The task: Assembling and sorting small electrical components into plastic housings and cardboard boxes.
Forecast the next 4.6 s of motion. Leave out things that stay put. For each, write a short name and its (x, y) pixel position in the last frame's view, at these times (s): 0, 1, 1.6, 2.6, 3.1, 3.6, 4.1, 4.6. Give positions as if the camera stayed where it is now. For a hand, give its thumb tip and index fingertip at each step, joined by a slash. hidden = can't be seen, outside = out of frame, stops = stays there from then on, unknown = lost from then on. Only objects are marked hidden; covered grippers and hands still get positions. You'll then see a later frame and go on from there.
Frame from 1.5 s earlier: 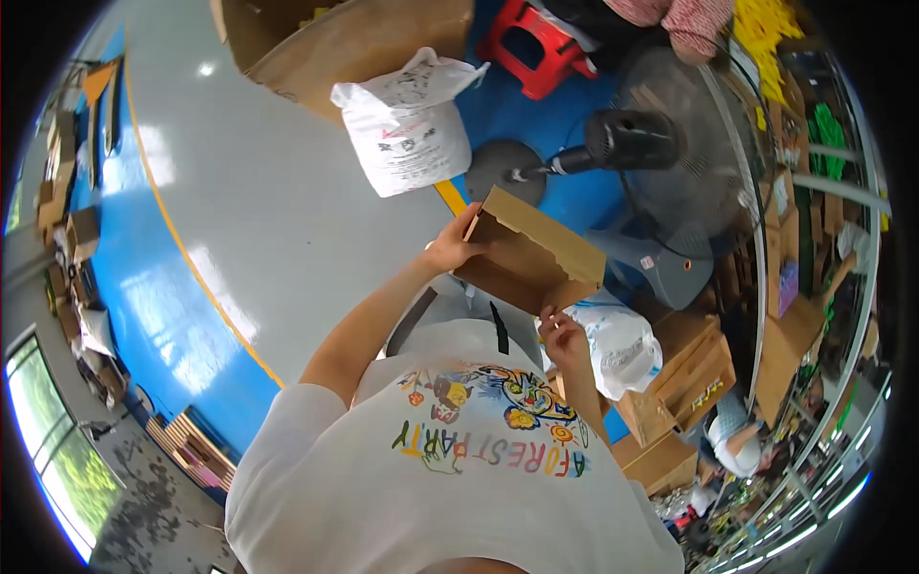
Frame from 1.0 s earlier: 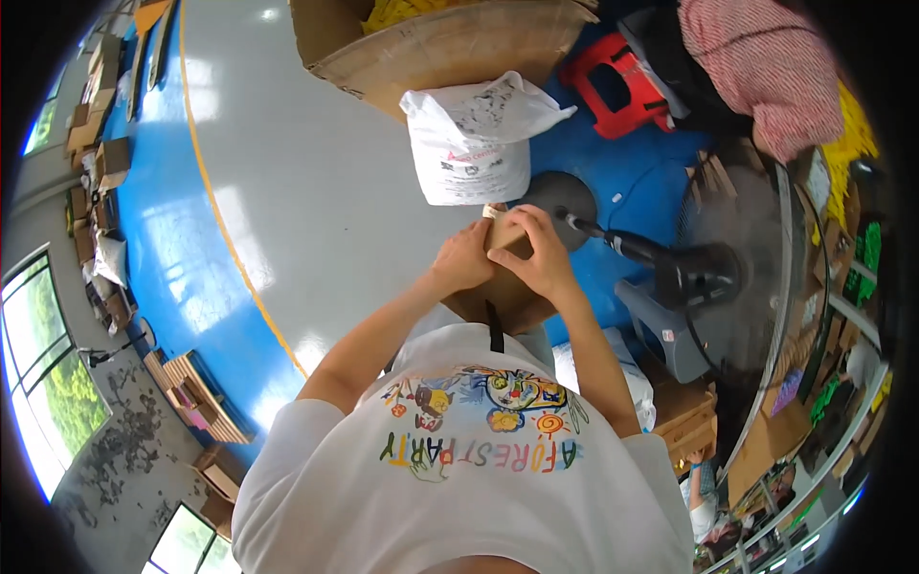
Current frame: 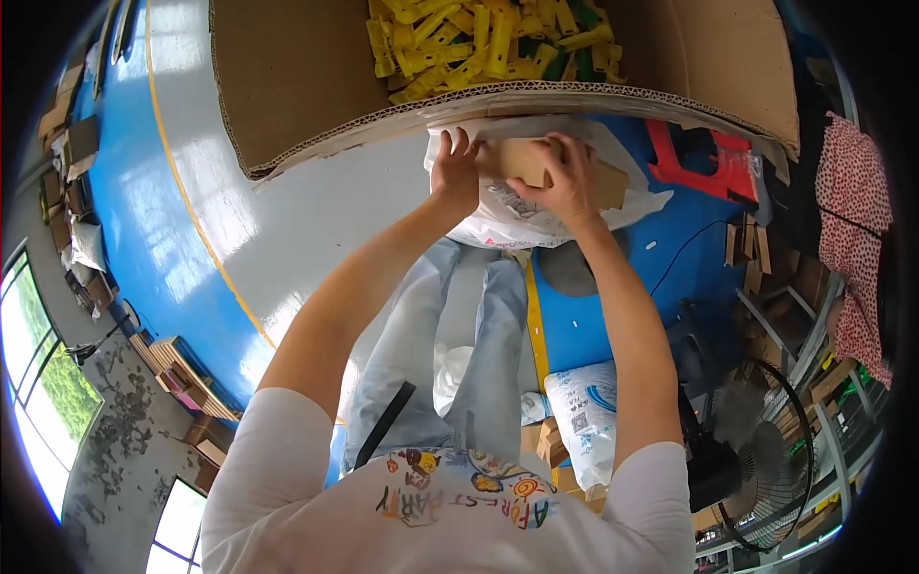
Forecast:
small open cardboard box: (553, 169) (535, 186) (561, 163) (525, 172) (592, 193) (571, 185) (579, 186) (565, 186)
white woven sack of plastic parts: (524, 204) (493, 232) (510, 180) stops
left hand: (463, 184)/(471, 155) (440, 298)/(449, 261) (467, 175)/(450, 149) (477, 151)/(452, 144) (548, 170)/(537, 155) (444, 154)/(432, 148) (548, 177)/(536, 158) (454, 151)/(449, 147)
right hand: (519, 177)/(533, 148) (538, 212)/(578, 205) (556, 204)/(597, 207) (501, 214)/(539, 196) (602, 226)/(621, 219) (593, 221)/(611, 211) (591, 223)/(610, 215) (585, 225)/(607, 217)

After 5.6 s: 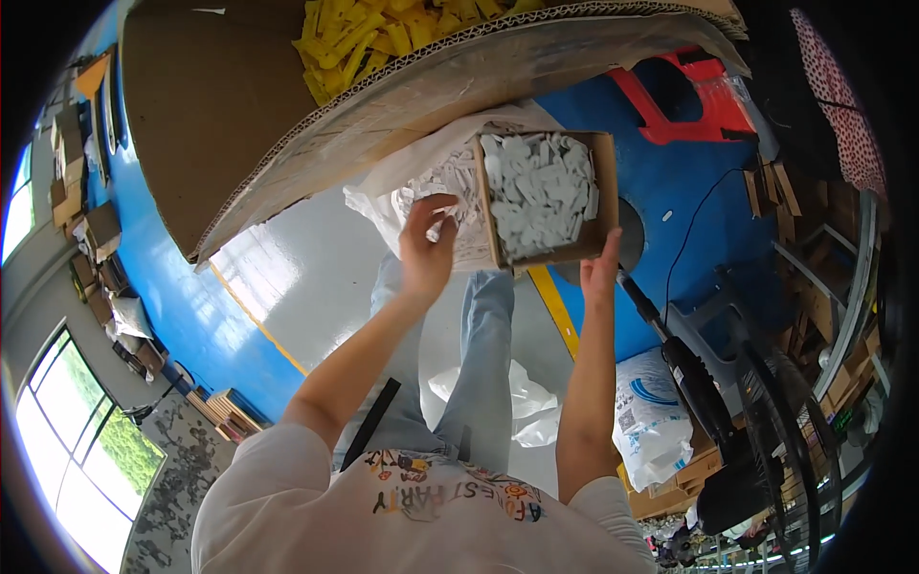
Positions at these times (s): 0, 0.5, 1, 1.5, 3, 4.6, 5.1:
small open cardboard box: (546, 195) (479, 225) (368, 284) (377, 265) (448, 344) hidden hidden
white woven sack of plastic parts: (431, 187) (431, 187) (431, 187) (509, 185) (509, 177) stops
left hand: (460, 220)/(463, 200) (423, 236)/(429, 212) (311, 286)/(331, 269) (321, 284)/(340, 262) (369, 348)/(401, 282) (639, 335)/(636, 331) (711, 325)/(710, 315)
right hand: (619, 230)/(602, 212) (558, 277)/(561, 246) (472, 164)/(479, 146) (475, 229)/(465, 208) (518, 456)/(528, 452) unknown

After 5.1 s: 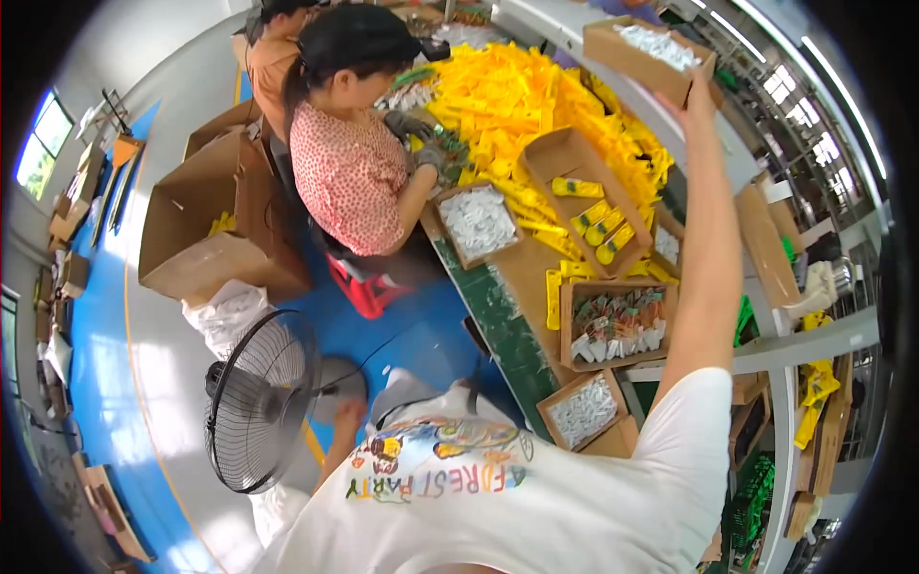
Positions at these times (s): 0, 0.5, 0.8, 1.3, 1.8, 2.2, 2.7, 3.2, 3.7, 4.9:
cardboard tray of assembled yellow housings: (586, 201) (586, 201) (586, 201) (586, 201) (583, 183) (555, 170) (551, 132) (553, 139) (555, 153) (555, 153)
cardboard tray of wired circuit boards: (619, 323) (619, 323) (619, 323) (619, 323) (619, 323) (612, 326) (594, 287) (587, 290) (605, 264) (608, 271)
handful of white plastic pieces: hidden hidden hidden hidden hidden hidden hidden hidden (494, 205) (544, 247)
left hand: (360, 411)/(361, 406) (476, 271)/(477, 268) (477, 256)/(486, 224) (506, 248)/(513, 222) (567, 213)/(567, 213) (531, 204)/(531, 199) (543, 170)/(546, 172) (539, 174)/(541, 177) (482, 226)/(482, 212) (499, 284)/(520, 269)
right hand: (682, 64)/(676, 68) (649, 108)/(653, 103) (543, 307)/(538, 306) (569, 379)/(547, 387) (600, 371)/(597, 389) (613, 374)/(607, 387) (590, 349)/(586, 351) (561, 350)/(557, 352) (579, 299)/(573, 301) (560, 328)/(563, 324)

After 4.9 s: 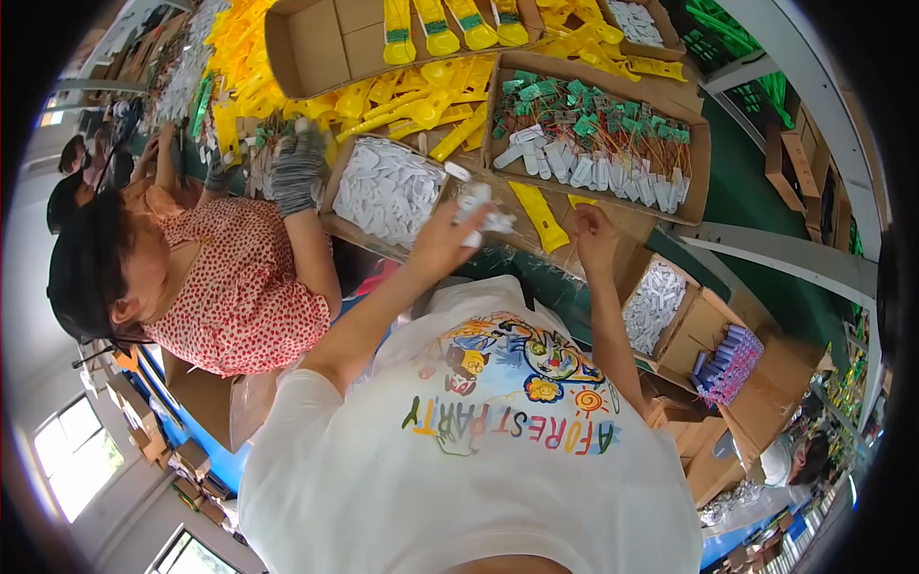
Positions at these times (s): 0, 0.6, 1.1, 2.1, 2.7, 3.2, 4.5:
yellow plastic housing: (538, 215) (540, 233) (471, 234) (484, 223) (495, 228) (499, 222) (481, 184)
green circuit board with wired white piece: hidden hidden (575, 113) (527, 244) (510, 237) (504, 241) hidden
left hand: (470, 233)/(480, 203) (518, 254)/(526, 232) (485, 236)/(489, 228) (515, 237)/(513, 222) (489, 202)/(519, 217) (495, 203)/(517, 217) (493, 215)/(479, 170)
right hand: (576, 217)/(576, 206) (537, 265)/(539, 249) (577, 117)/(572, 98) (529, 238)/(528, 234) (509, 235)/(513, 246) (507, 231)/(511, 244) (509, 232)/(501, 231)

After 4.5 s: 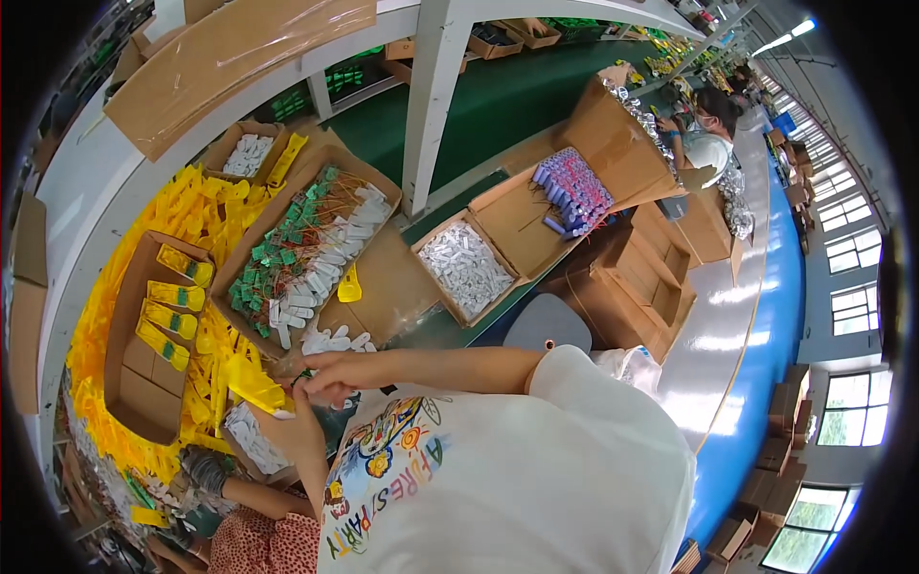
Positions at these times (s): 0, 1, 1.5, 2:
yellow plastic housing: (258, 385) (284, 376) (287, 352) (291, 353)
green circuit board with wired white piece: hidden (313, 362) (303, 381) (314, 380)
left hand: (291, 385)/(255, 377) (271, 387)/(280, 361) (282, 378)/(294, 349) (284, 382)/(282, 355)
right hand: (307, 381)/(307, 385) (318, 360)/(333, 366) (310, 385)/(321, 381) (318, 373)/(338, 372)

